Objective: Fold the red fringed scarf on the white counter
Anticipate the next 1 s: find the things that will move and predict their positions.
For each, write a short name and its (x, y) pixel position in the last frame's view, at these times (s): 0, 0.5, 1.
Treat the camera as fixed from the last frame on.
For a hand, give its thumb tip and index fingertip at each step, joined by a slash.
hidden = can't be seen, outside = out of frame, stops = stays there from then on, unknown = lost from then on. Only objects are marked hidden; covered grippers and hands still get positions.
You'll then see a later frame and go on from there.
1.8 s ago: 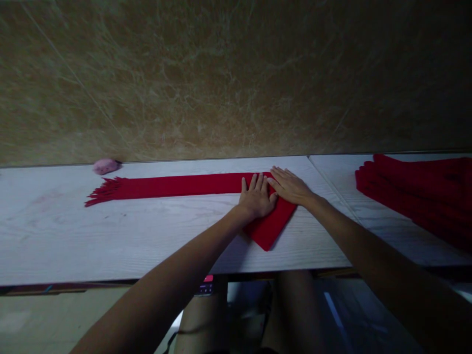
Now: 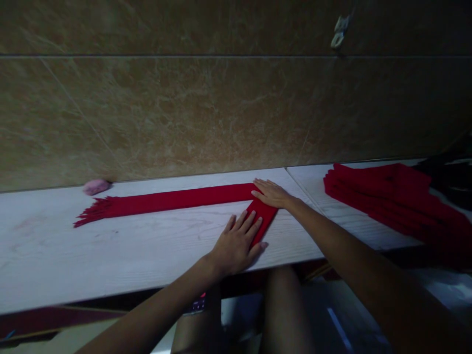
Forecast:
red fringed scarf: (205, 196) (204, 198) (218, 196)
right hand: (251, 194)/(251, 184) (255, 183)/(252, 177) (256, 187)/(251, 182)

